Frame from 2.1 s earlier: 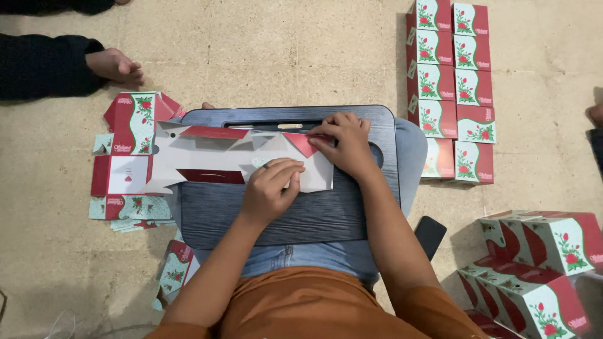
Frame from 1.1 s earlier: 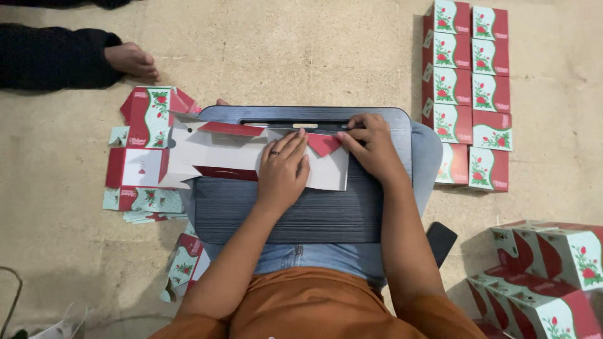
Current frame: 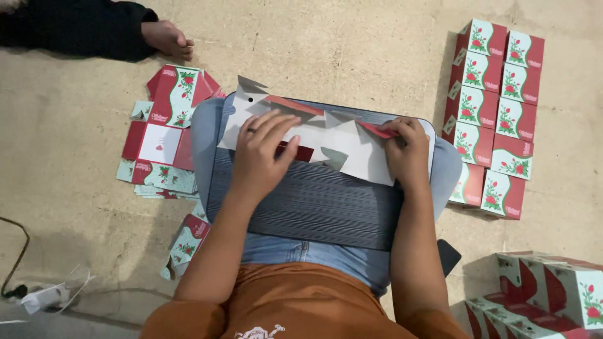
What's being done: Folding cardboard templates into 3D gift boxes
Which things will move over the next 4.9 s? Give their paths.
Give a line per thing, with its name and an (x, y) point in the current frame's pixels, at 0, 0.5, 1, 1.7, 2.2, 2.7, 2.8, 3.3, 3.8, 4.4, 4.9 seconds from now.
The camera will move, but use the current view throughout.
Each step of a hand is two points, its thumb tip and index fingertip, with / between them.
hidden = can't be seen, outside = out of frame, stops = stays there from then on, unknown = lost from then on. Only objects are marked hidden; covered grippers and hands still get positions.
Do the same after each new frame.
red floral cardboard gift box template: (306, 141) (309, 139) (312, 136) (310, 136) (319, 123) (306, 134) (307, 132) (300, 134) (308, 137) (308, 142) (313, 141)
left hand: (299, 136)/(301, 120) (264, 154)/(264, 141) (290, 147)/(297, 117) (296, 149)/(296, 117) (303, 133)/(303, 102) (298, 143)/(288, 100) (297, 142)/(286, 98) (250, 116)/(216, 87) (254, 120)/(219, 107) (251, 154)/(219, 136) (262, 144)/(256, 143)
right hand: (388, 138)/(380, 130) (379, 124)/(385, 115) (382, 133)/(388, 114) (402, 121)/(408, 120) (409, 113)/(403, 108) (361, 133)/(356, 134) (346, 136)/(342, 132) (320, 170)/(327, 115) (338, 155)/(343, 136) (340, 155)/(341, 134) (330, 162)/(334, 129)

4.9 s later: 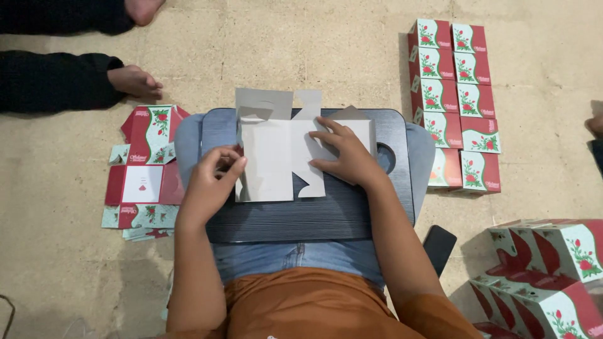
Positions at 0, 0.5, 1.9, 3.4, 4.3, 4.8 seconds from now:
red floral cardboard gift box template: (292, 149) (288, 149) (289, 153) (292, 151) (324, 147) (324, 143)
left hand: (244, 159)/(239, 160) (236, 129)/(245, 121) (260, 150)/(237, 128) (263, 158)/(229, 123) (314, 148)/(303, 114) (309, 163)/(299, 122)
right hand: (313, 165)/(310, 134) (311, 162)/(308, 138) (309, 160)/(306, 142) (306, 152)/(305, 138) (313, 156)/(317, 153) (335, 122)/(316, 128)

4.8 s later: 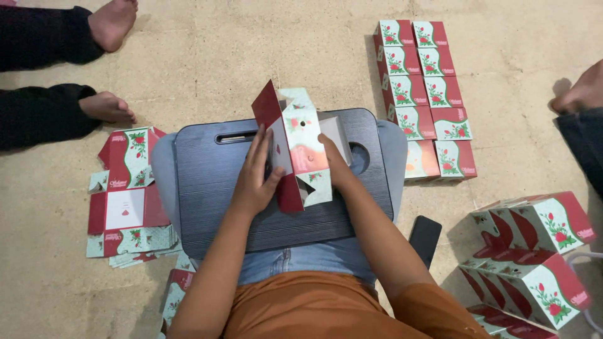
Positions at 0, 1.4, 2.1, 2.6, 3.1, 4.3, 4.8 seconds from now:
red floral cardboard gift box template: (299, 149) (306, 149) (312, 149) (311, 149) (309, 158) (306, 158) (307, 153)
left hand: (284, 169)/(271, 131) (297, 174)/(287, 140) (293, 167)/(292, 143) (290, 138)/(270, 115) (300, 195)/(277, 163) (309, 213)/(276, 173) (308, 198)/(285, 162)
right hand: (308, 127)/(291, 136) (321, 135)/(312, 135) (335, 117)/(337, 105) (334, 120)/(335, 107) (333, 124)/(331, 112) (333, 124)/(331, 112) (334, 119)/(333, 109)

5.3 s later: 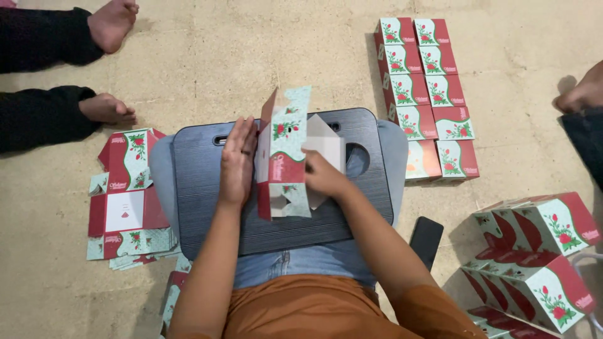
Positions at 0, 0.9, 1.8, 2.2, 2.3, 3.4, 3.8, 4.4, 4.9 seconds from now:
red floral cardboard gift box template: (294, 153) (265, 130) (263, 145) (267, 151) (262, 142) (263, 142) (233, 119) (238, 116) (246, 121)
left hand: (222, 155)/(240, 117) (225, 144)/(204, 122) (203, 151)/(201, 130) (219, 165)/(213, 126) (217, 168)/(199, 131) (266, 157)/(253, 148) (253, 138)/(240, 138) (255, 146)/(242, 128) (281, 164)/(263, 127)
right hand: (282, 175)/(278, 168) (287, 163)/(282, 151) (321, 130)/(322, 123) (316, 125)/(316, 119) (314, 129)/(321, 112) (328, 119)/(321, 112) (287, 155)/(292, 128) (301, 137)/(302, 122) (300, 138)/(296, 118)

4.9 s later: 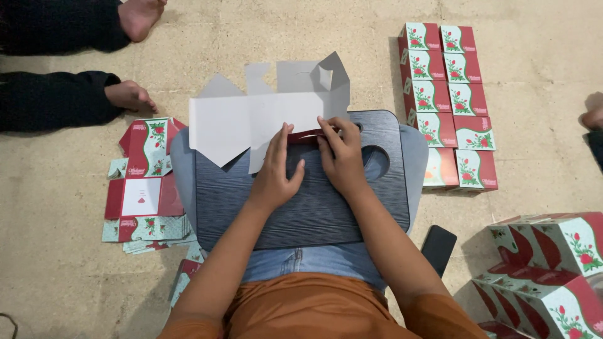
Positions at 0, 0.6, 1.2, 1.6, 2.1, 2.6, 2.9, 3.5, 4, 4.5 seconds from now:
red floral cardboard gift box template: (270, 115) (269, 115) (289, 124) (286, 123) (279, 124) (257, 153) (257, 156) (274, 156) stops
left hand: (300, 160)/(286, 122) (292, 156)/(289, 132) (297, 160)/(300, 149) (296, 156)/(299, 146) (276, 161)/(277, 145) (314, 163)/(323, 158) (306, 141)/(316, 128) (299, 138)/(308, 133) (305, 142)/(308, 137) (312, 140)/(317, 135)
right hand: (321, 136)/(320, 116) (329, 142)/(330, 121) (359, 124)/(368, 104) (355, 127)/(360, 110) (338, 128)/(339, 120) (327, 137)/(323, 128) (328, 137)/(325, 127) (354, 117)/(351, 110) (334, 131)/(326, 125) (333, 132)/(323, 127)

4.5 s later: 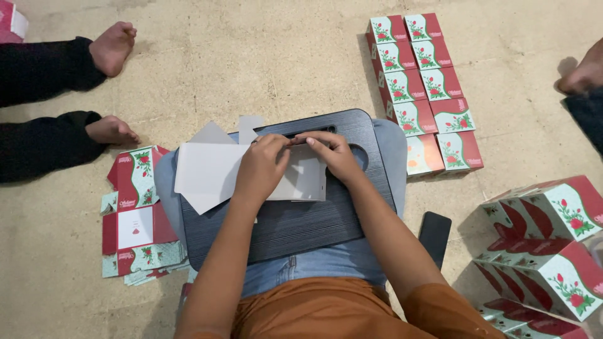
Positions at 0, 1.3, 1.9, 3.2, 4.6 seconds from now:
red floral cardboard gift box template: (251, 169) (245, 162) (242, 151) (257, 115) (265, 136)
left hand: (287, 150)/(291, 144) (270, 147)/(260, 128) (244, 173)/(243, 171) (270, 149)/(284, 129) (310, 188)/(290, 148)
right hand: (305, 139)/(296, 135) (293, 149)/(301, 149) (291, 148)/(297, 149) (294, 147)/(290, 144) (311, 142)/(296, 142)

